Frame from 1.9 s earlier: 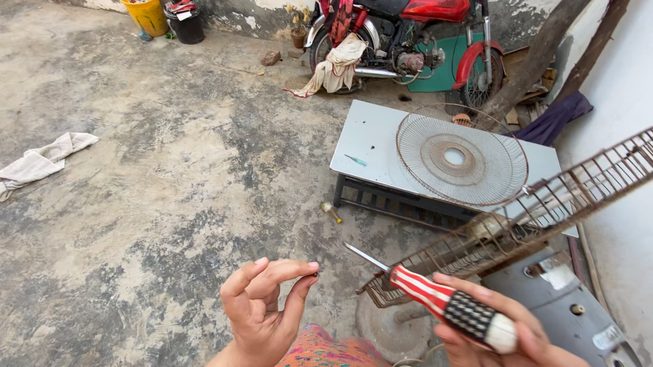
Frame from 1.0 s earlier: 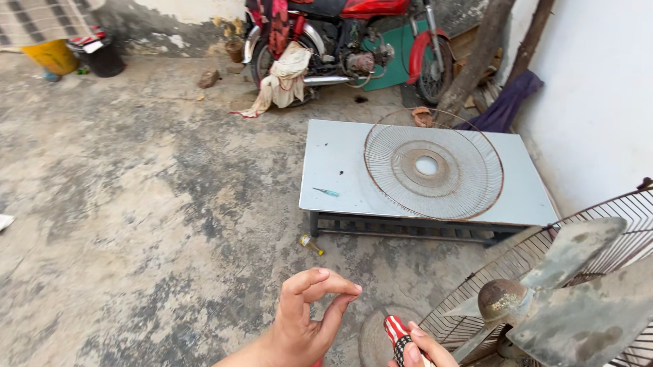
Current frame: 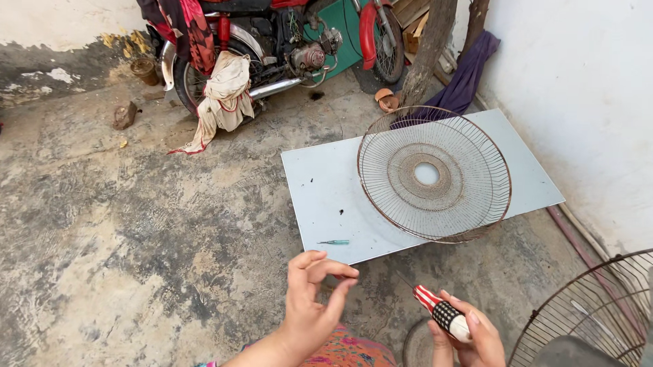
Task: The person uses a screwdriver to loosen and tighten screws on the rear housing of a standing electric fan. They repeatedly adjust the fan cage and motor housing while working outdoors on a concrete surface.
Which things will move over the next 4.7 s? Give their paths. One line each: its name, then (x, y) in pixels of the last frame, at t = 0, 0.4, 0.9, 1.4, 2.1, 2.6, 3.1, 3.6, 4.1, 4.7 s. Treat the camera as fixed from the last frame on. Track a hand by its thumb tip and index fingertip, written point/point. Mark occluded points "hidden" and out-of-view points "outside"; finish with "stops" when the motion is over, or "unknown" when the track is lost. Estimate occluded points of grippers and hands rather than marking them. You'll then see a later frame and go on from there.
flag-pattern screwdriver: (435, 305) (405, 207) (370, 128) (367, 128) (364, 125) (390, 119) (457, 178) (645, 314) outside hidden
small dark screw: (357, 279) (337, 221) (328, 183) (312, 189) (327, 191) (327, 191) hidden hidden hidden hidden
left hand: (347, 284)/(323, 256) (333, 207)/(313, 187) (325, 163)/(311, 153) (308, 172)/(300, 162) (310, 168)/(299, 158) (308, 152)/(293, 137) (347, 182)/(329, 152) (369, 250)/(354, 215) outside outside
right hand: (473, 309)/(449, 297) (405, 223)/(436, 205) (371, 141)/(390, 121) (369, 137)/(383, 122) (366, 133)/(380, 118) (391, 135)/(416, 115) (453, 199)/(485, 177) (614, 334)/outside outside unknown

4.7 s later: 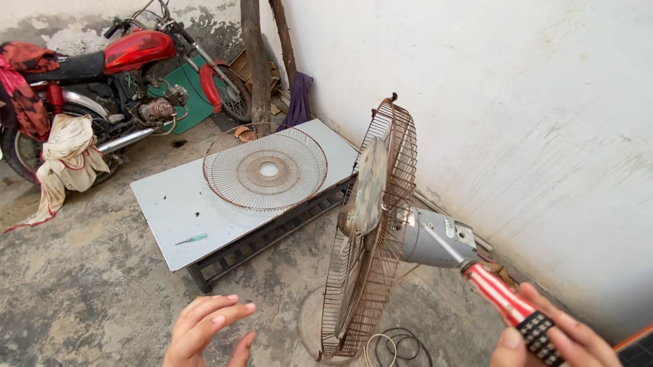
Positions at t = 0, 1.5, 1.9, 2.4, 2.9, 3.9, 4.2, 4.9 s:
flag-pattern screwdriver: (500, 296) (550, 286) (507, 251) (478, 208) (474, 192) (446, 185) (429, 169) (398, 165)
standing fan with rusty cage: (386, 232) (386, 232) (386, 232) (386, 232) (391, 207) (393, 189) (397, 181) (388, 186)
left hand: (252, 329)/(221, 305) (467, 293)/(473, 260) (456, 289)/(446, 258) (414, 284)/(393, 270) (431, 242)/(416, 230) (425, 219)/(416, 219) (421, 207)/(418, 200) (408, 201)/(401, 194)
right hand: (515, 323)/(548, 327) (578, 287)/(571, 283) (535, 251)/(534, 251) (498, 209)/(507, 202) (488, 190)/(489, 180) (454, 180)/(449, 170) (436, 167)/(428, 153) (400, 163)/(393, 154)

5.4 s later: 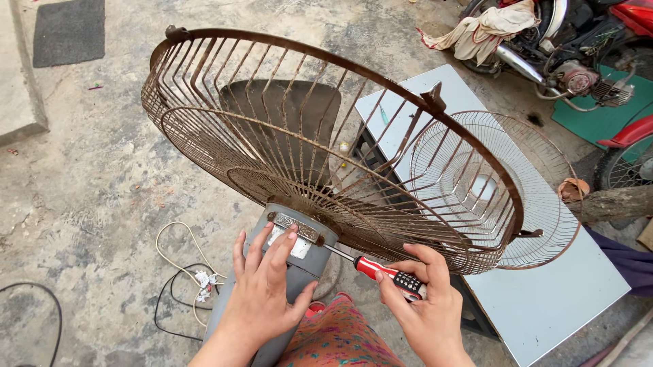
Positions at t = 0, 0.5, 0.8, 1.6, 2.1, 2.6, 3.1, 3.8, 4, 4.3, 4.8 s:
flag-pattern screwdriver: (373, 269) (373, 267) (373, 265) (372, 264) (370, 261) (360, 260) (362, 263) (360, 261) stops
right hand: (383, 279)/(410, 247) (382, 275)/(409, 244) (380, 274)/(407, 240) (379, 272)/(407, 236) (374, 270)/(385, 230) (370, 282)/(363, 254) (364, 277)/(372, 239) (364, 278)/(382, 234) (367, 283)/(377, 233) (358, 280)/(378, 230) (360, 285)/(362, 243)

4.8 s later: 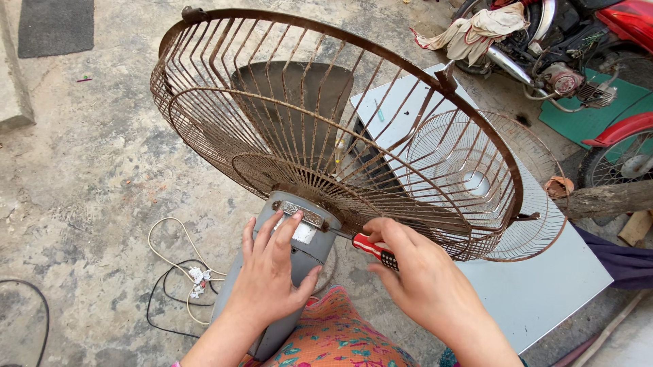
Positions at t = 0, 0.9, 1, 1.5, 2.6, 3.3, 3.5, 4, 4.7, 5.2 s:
flag-pattern screwdriver: (367, 246) (374, 242) (373, 243) (377, 253) (396, 255) (388, 255) (384, 253) (381, 253) stops
standing fan with rusty cage: (308, 191) (309, 190) (310, 190) (313, 192) (324, 204) (319, 201) (316, 200) stops
left hand: (316, 270)/(296, 217) (317, 270)/(296, 216) (317, 269)/(296, 216) (319, 269)/(298, 218) (325, 269)/(308, 226) (325, 271)/(308, 220) stops
right hand: (371, 266)/(374, 225) (370, 262)/(395, 216) (372, 257)/(394, 217) (380, 274)/(392, 231) (396, 273)/(414, 235) (385, 271)/(401, 231) (386, 263)/(403, 231) (391, 275)/(392, 239) (396, 272)/(391, 227) (384, 261)/(393, 224)

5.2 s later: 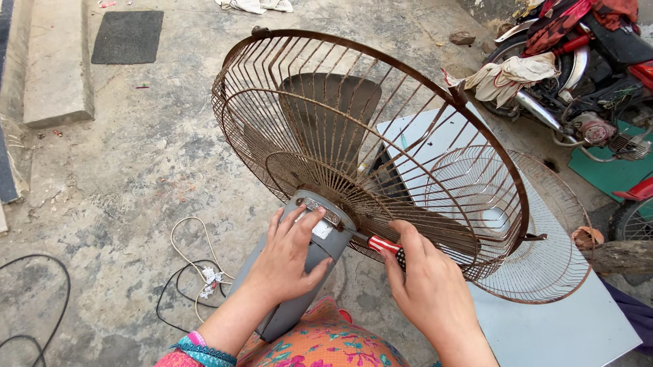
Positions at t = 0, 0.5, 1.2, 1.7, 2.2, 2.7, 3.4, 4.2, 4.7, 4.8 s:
right hand: (386, 254)/(398, 221) (394, 264)/(400, 226) (390, 265)/(396, 228) (384, 259)/(400, 226) (390, 264)/(404, 232) (390, 256)/(405, 229) (384, 259)/(408, 229) (391, 270)/(402, 231) (387, 261)/(402, 230) (390, 259)/(398, 230)

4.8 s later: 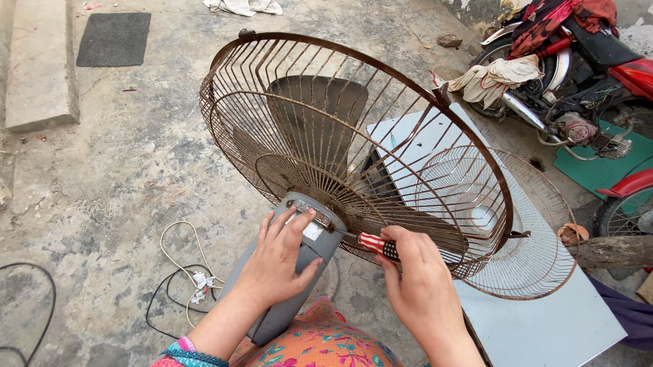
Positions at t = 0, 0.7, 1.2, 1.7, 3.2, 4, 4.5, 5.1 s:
flag-pattern screwdriver: (372, 244) (372, 244) (368, 243) (375, 247) (385, 251) (397, 251) (393, 253) (287, 290)
standing fan with rusty cage: (320, 195) (321, 194) (322, 195) (327, 196) (341, 202) (343, 203) (339, 210) (304, 236)
small dark screw: hidden hidden hidden hidden hidden hidden (298, 233) (175, 296)
left hand: (317, 262)/(310, 213) (317, 262)/(310, 213) (317, 262)/(309, 212) (319, 261)/(311, 212) (328, 229)/(346, 199) (323, 230)/(329, 198) (290, 237)/(273, 207) (176, 298)/(130, 283)
right hand: (380, 259)/(388, 230) (376, 257)/(386, 233) (386, 268)/(377, 238) (379, 268)/(384, 237) (399, 272)/(400, 247) (409, 272)/(415, 249) (401, 272)/(416, 253) (300, 310)/(316, 295)

